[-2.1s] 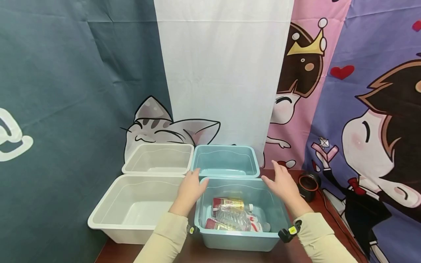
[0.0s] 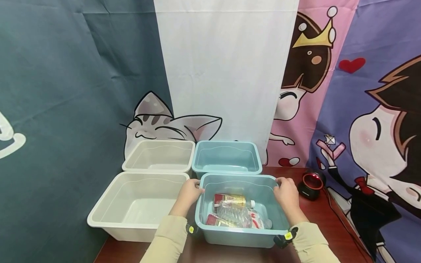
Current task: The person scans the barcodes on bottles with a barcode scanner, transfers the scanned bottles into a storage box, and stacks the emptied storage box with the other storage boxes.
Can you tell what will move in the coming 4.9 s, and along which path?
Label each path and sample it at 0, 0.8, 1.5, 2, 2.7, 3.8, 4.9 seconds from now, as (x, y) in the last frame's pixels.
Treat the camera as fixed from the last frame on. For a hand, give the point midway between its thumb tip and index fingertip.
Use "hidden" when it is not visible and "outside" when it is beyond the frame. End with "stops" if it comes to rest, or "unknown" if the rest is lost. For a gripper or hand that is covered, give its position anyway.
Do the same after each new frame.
clear water bottle with red and white label: (241, 216) (241, 216) (241, 216) (241, 216) (237, 216) (242, 206) (245, 196)
left hand: (202, 187) (201, 187) (201, 187) (201, 187) (201, 187) (202, 186) (218, 169)
right hand: (278, 186) (277, 185) (255, 184) (233, 204) (231, 217) (234, 196) (245, 180)

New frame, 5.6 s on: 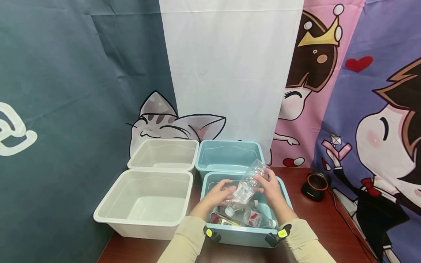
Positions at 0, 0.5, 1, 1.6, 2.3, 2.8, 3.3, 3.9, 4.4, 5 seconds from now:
clear water bottle with red and white label: (247, 187) (248, 182) (248, 181) (248, 182) (248, 183) (249, 177) (242, 170) (235, 176) (233, 178) (232, 182)
left hand: (235, 185) (237, 190) (235, 189) (234, 189) (235, 188) (227, 179) (228, 179) (226, 179) (222, 176) (223, 177)
right hand: (258, 173) (262, 172) (261, 170) (264, 169) (267, 168) (271, 166) (266, 170) (257, 175) (252, 181) (244, 185)

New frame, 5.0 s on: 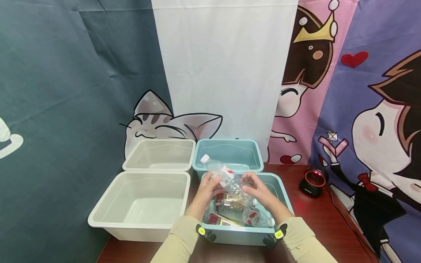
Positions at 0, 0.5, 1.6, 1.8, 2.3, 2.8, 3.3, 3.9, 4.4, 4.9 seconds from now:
clear water bottle with red and white label: (230, 181) (234, 189) (233, 189) (232, 189) (230, 187) (231, 191) (231, 192) (233, 194) stops
left hand: (220, 177) (226, 180) (228, 181) (228, 182) stops
right hand: (242, 184) (236, 191) (235, 194) (233, 195) (232, 196) (232, 191) (233, 186) (233, 182) stops

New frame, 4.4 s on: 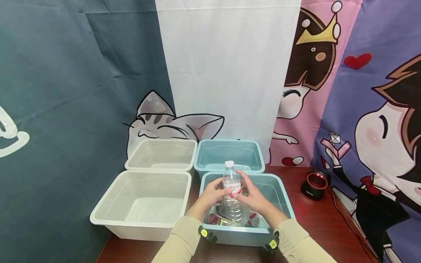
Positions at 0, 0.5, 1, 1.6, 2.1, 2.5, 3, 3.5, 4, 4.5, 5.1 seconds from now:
clear water bottle with red and white label: (234, 195) (234, 195) (235, 194) (245, 187) (255, 179) (265, 176) (280, 169) (300, 166) (314, 170) (318, 177) (318, 185)
left hand: (230, 185) (231, 185) (230, 183) (225, 179) (218, 180) (211, 182) (200, 183) (202, 186) stops
right hand: (234, 183) (235, 183) (237, 181) (250, 172) (262, 165) (272, 161) (287, 155) (308, 152) (322, 157) (329, 166) (331, 181)

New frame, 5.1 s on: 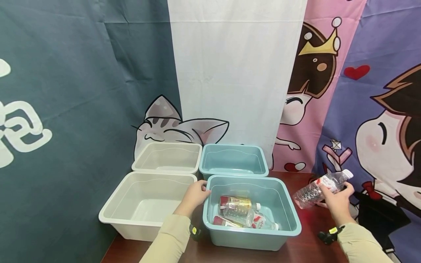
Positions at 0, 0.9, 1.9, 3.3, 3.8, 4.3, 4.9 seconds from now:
clear water bottle with red and white label: (321, 188) (316, 196) (316, 196) (306, 166) (289, 160) (271, 158) (250, 157)
right hand: (334, 185) (328, 197) (329, 197) (316, 167) (300, 160) (284, 158) (263, 158)

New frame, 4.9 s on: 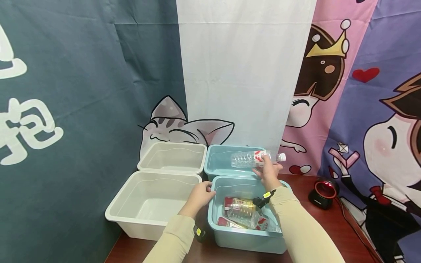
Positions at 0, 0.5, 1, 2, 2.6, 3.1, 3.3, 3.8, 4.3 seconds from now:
clear water bottle with red and white label: (256, 159) (240, 157) (227, 156) (217, 157) (238, 154) (252, 162) stops
right hand: (269, 160) (252, 159) (238, 158) (225, 160) (230, 161) (238, 161) (242, 161) (255, 159) (257, 161)

